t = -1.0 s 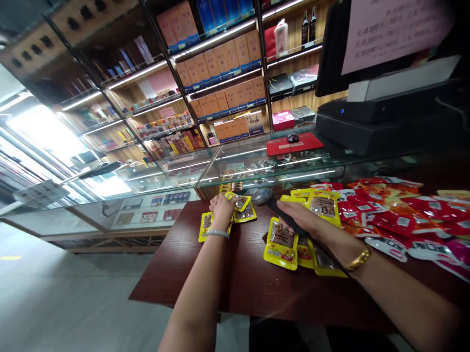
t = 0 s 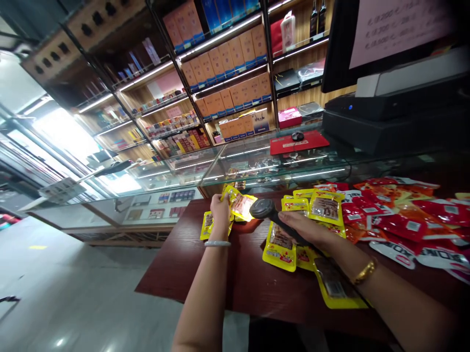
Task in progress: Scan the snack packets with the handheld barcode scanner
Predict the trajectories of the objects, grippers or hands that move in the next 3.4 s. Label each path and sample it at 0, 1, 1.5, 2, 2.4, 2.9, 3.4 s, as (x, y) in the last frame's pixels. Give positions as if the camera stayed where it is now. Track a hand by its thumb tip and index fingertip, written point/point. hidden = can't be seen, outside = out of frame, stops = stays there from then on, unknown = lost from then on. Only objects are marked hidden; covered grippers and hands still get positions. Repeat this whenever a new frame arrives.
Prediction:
black handheld barcode scanner: (275, 217) (279, 209) (278, 212) (278, 213) (279, 212) (279, 211) (279, 206)
yellow snack packet: (239, 203) (271, 220) stops
yellow snack packet: (248, 210) (251, 208) (256, 212) (243, 203) (231, 205) (230, 206) (240, 207)
left hand: (226, 194)/(225, 198) (236, 200)/(234, 200) (248, 206)/(242, 211) (242, 198)/(237, 203) (242, 204)/(239, 204) (223, 211)/(210, 204) (239, 206)/(234, 205)
right hand: (277, 213)/(281, 227) (283, 206)/(284, 220) (282, 209)/(283, 220) (282, 210)/(284, 223) (283, 208)/(285, 221) (283, 208)/(286, 222) (285, 206)/(284, 218)

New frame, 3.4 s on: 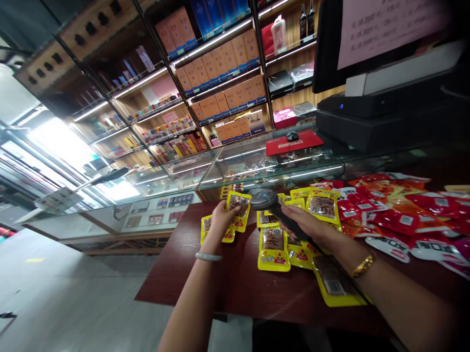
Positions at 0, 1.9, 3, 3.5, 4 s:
black handheld barcode scanner: (275, 207) (276, 209) (275, 212) (272, 219) (273, 214)
yellow snack packet: (207, 228) (207, 228) (207, 228) (222, 226) (239, 223)
left hand: (237, 208)/(232, 207) (243, 217)/(237, 212) unknown
right hand: (281, 206)/(281, 218) (280, 207)/(283, 219) (278, 210)/(279, 222) (275, 216)/(274, 226) (277, 212)/(276, 223)

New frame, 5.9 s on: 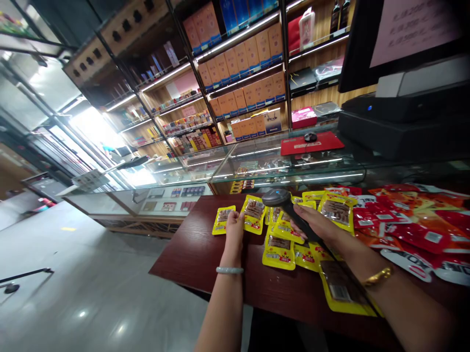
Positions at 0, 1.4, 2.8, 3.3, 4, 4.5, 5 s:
yellow snack packet: (253, 213) (241, 222) (241, 222) (241, 222) hidden hidden hidden
yellow snack packet: (286, 228) (281, 225) (285, 227) (278, 223) (252, 211) (242, 213) (233, 214)
left hand: (245, 211)/(241, 218) (270, 219)/(263, 222) (232, 211)/(228, 206) (270, 220)/(265, 224) (243, 212)/(241, 215) unknown

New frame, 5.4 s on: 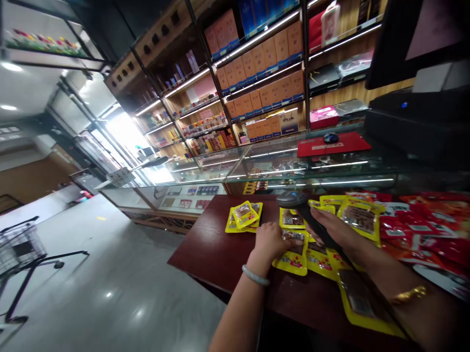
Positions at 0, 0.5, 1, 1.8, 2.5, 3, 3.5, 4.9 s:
yellow snack packet: (292, 251) (291, 244) (267, 223) (265, 214) (260, 207) (260, 207) hidden hidden
yellow snack packet: (292, 218) (292, 218) (292, 218) (292, 218) (292, 218) (282, 209) (270, 195) (251, 199)
yellow snack packet: hidden hidden hidden hidden hidden hidden (301, 197) (279, 193)
left hand: (299, 241)/(280, 234) (288, 232)/(271, 226) (255, 212)/(247, 210) (251, 203)/(245, 199) (253, 197)/(242, 190) (270, 206)/(264, 206) (257, 199)/(254, 199) (272, 197)/(270, 198)

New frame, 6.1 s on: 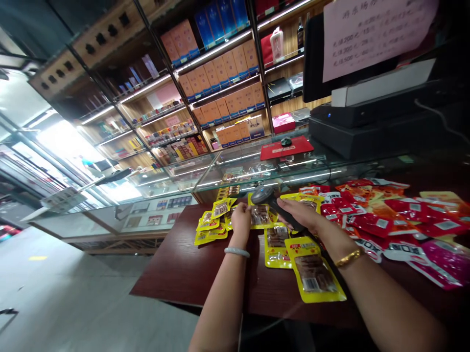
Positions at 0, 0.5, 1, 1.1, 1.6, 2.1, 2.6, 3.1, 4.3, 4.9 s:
black handheld barcode scanner: (273, 203) (267, 213) (266, 214) (267, 211) (277, 201) (276, 200) (273, 203) (271, 204) (300, 248) (338, 256)
yellow snack packet: (261, 212) (256, 211) (238, 213) (234, 214) (234, 215) hidden hidden hidden hidden hidden
yellow snack packet: hidden hidden (266, 212) (266, 212) (272, 211) (247, 209) (234, 211) (240, 213) (227, 217) (227, 217)
yellow snack packet: (278, 244) (278, 244) (278, 244) (278, 244) (278, 244) (278, 244) (278, 244) (278, 244) (263, 243) (222, 266)
right hand: (276, 198)/(279, 212) (268, 208)/(272, 220) (269, 210)/(272, 222) (270, 207)/(274, 220) (279, 197)/(283, 211) (279, 196)/(282, 210) (276, 200)/(279, 212) (275, 201)/(278, 214) (307, 251)/(308, 266) (347, 260)/(342, 273)

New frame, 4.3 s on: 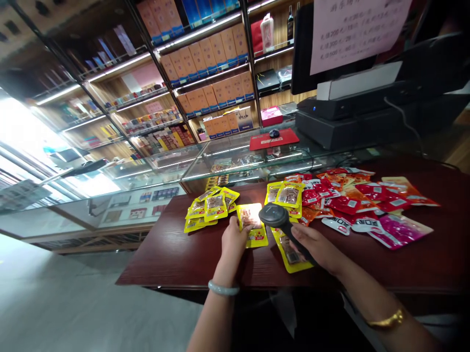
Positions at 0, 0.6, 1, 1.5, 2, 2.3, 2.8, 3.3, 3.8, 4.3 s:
black handheld barcode scanner: (285, 226) (316, 230) (326, 237) (319, 245) (288, 252) (298, 240) (320, 231) (309, 231) (297, 232) (299, 229)
yellow snack packet: (252, 225) (213, 247) stops
yellow snack packet: (292, 249) (296, 247) (295, 244) (267, 234) (247, 228) (224, 224) (222, 228) (222, 228) (222, 228) hidden
yellow snack packet: (289, 196) (289, 196) (289, 196) (289, 196) (289, 196) (289, 196) (290, 193) (274, 203) (257, 207) (230, 196)
left hand: (249, 226)/(242, 225) (287, 244)/(271, 239) (282, 238)/(270, 232) (266, 226)/(262, 228) (239, 222)/(234, 224) (229, 214)/(217, 208) (290, 199)/(278, 196) (275, 207)/(274, 208) (256, 212)/(256, 212) (236, 199)/(227, 193)
right hand: (290, 228)/(291, 242) (323, 232)/(319, 245) (333, 240)/(328, 252) (325, 249)/(311, 252) (295, 253)/(280, 255) (306, 241)/(290, 243) (327, 233)/(321, 247) (317, 234)/(306, 240) (304, 233)/(299, 246) (308, 229)/(302, 244)

